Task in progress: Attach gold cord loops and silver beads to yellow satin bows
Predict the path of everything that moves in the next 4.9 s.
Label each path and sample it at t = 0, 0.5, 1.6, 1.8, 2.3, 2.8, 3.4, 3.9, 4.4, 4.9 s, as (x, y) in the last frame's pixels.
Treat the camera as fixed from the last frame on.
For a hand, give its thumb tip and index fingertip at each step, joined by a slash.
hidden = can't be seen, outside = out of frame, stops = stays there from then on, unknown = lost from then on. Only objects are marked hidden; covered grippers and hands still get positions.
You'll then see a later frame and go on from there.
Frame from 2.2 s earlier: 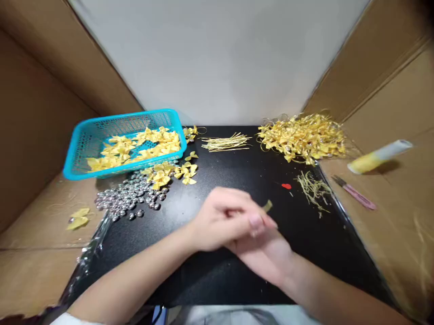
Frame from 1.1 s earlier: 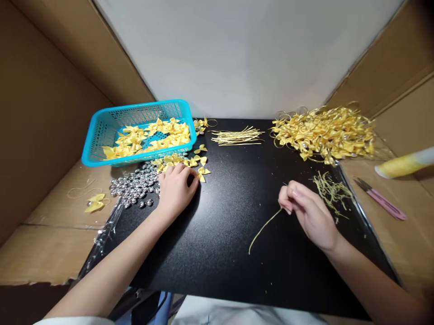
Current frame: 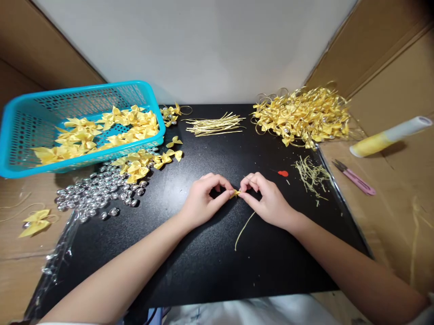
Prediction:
yellow satin bow: (236, 193) (242, 196) (241, 202) (240, 203) (241, 207) (242, 214) (240, 207) (243, 190) (243, 192) (240, 198)
gold cord strand: (245, 225) (249, 219) (247, 224) (246, 224) (246, 224) (241, 233) (245, 226) (246, 225) stops
left hand: (234, 191)/(232, 194) (236, 192)/(240, 174) (240, 202)/(234, 203) (238, 202)/(235, 205) (238, 204)/(233, 208) (240, 212)/(224, 216) (237, 199)/(228, 206) (239, 195)/(228, 197) (238, 194)/(234, 182) (239, 200)/(238, 202)
right hand: (242, 193)/(255, 194) (249, 190)/(269, 196) (246, 199)/(261, 203) (248, 198)/(256, 208) (245, 203)/(256, 203) (240, 211)/(254, 203) (242, 207)/(258, 197) (238, 202)/(260, 188) (240, 201)/(260, 192) (247, 198)/(273, 209)

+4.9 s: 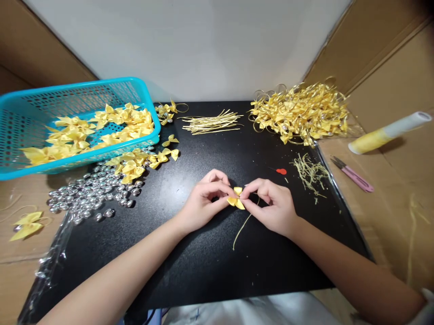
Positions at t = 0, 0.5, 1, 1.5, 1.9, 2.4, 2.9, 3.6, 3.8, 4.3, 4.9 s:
yellow satin bow: (237, 198) (235, 190) (229, 188) (231, 190) (233, 191) stops
gold cord strand: (245, 222) (246, 220) (243, 225) (242, 226) (239, 230) stops
left hand: (236, 200)/(236, 201) (235, 196)/(232, 192) (231, 195)/(229, 173) (236, 192)/(224, 185) (240, 196)/(221, 196) (241, 197)/(221, 199) (241, 196)/(222, 199) (241, 195)/(222, 200) stops
right hand: (244, 197)/(270, 208) (255, 202)/(268, 210) (242, 197)/(237, 204) (246, 197)/(260, 215) (241, 199)/(256, 217) (241, 200)/(256, 218) (241, 200)/(256, 218) (241, 200)/(256, 218) (241, 200)/(256, 218) (240, 199)/(251, 221) (240, 198)/(249, 218)

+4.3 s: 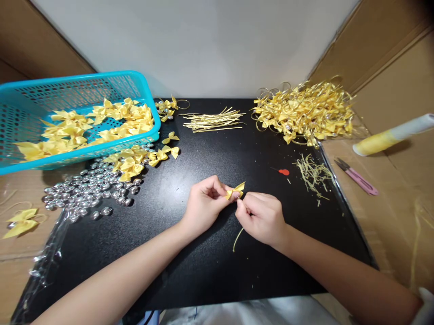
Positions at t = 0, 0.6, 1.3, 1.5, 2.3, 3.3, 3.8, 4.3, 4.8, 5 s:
left hand: (243, 196)/(224, 200) (243, 198)/(225, 202) (242, 196)/(225, 201) (243, 196)/(225, 201) (241, 194)/(224, 200) (241, 192)/(224, 200) (240, 191)/(223, 200) (237, 193)/(224, 192) (234, 193)/(226, 198) (233, 193)/(226, 198)

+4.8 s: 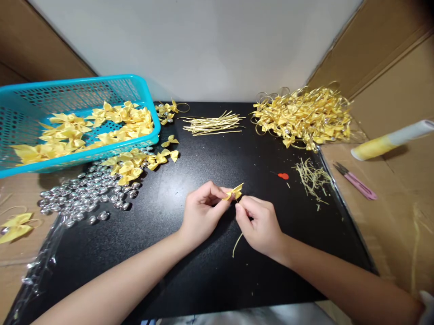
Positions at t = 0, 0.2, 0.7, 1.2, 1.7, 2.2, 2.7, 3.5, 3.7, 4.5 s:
right hand: (240, 205)/(251, 223) (239, 206)/(251, 223) (240, 207)/(252, 223) (239, 206)/(252, 223) (240, 206)/(252, 223) (239, 206)/(252, 222) (240, 206)/(252, 222) (241, 207)/(254, 223) (240, 206)/(254, 221) (235, 204)/(239, 219)

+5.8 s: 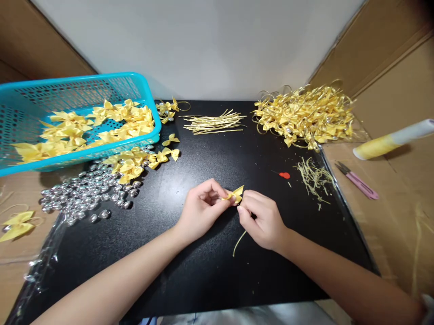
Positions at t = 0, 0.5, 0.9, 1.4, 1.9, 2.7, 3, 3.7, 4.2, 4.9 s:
left hand: (237, 200)/(226, 202) (239, 202)/(228, 206) (238, 202)/(227, 207) (238, 201)/(227, 207) (237, 201)/(227, 206) (231, 201)/(229, 209) (232, 208)/(231, 214) (231, 210)/(232, 215) (231, 209)/(231, 215) (228, 208)/(232, 214)
right hand: (242, 206)/(251, 223) (242, 206)/(257, 221) (240, 204)/(256, 219) (238, 202)/(248, 218) (239, 202)/(251, 218) (237, 200)/(240, 216) (236, 200)/(238, 216) stops

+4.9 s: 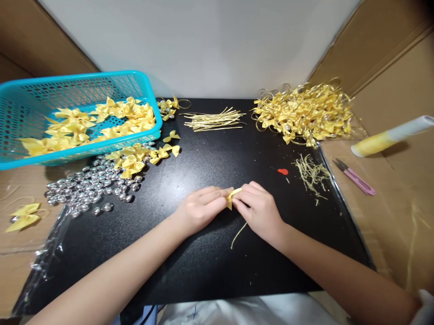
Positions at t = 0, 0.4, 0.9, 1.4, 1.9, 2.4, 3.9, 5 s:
yellow satin bow: (232, 197) (232, 193) (233, 192) (229, 187) (226, 188) (200, 164) (225, 187) (224, 191)
gold cord strand: (239, 232) (241, 228) (239, 231) (241, 226) (242, 225) (233, 185) (260, 179) (259, 180)
left hand: (227, 203)/(230, 208) (225, 196)/(222, 184) (233, 201)/(235, 185) (233, 197)/(234, 182) (234, 196)/(237, 187) (204, 163)/(201, 163) (226, 191)/(227, 179) (226, 195)/(229, 181)
right hand: (233, 196)/(234, 210) (237, 196)/(235, 205) (237, 198)/(235, 209) (242, 198)/(239, 209) (240, 193)/(243, 205) (242, 194)/(248, 203) (232, 193)/(232, 195) (235, 192)/(234, 199)

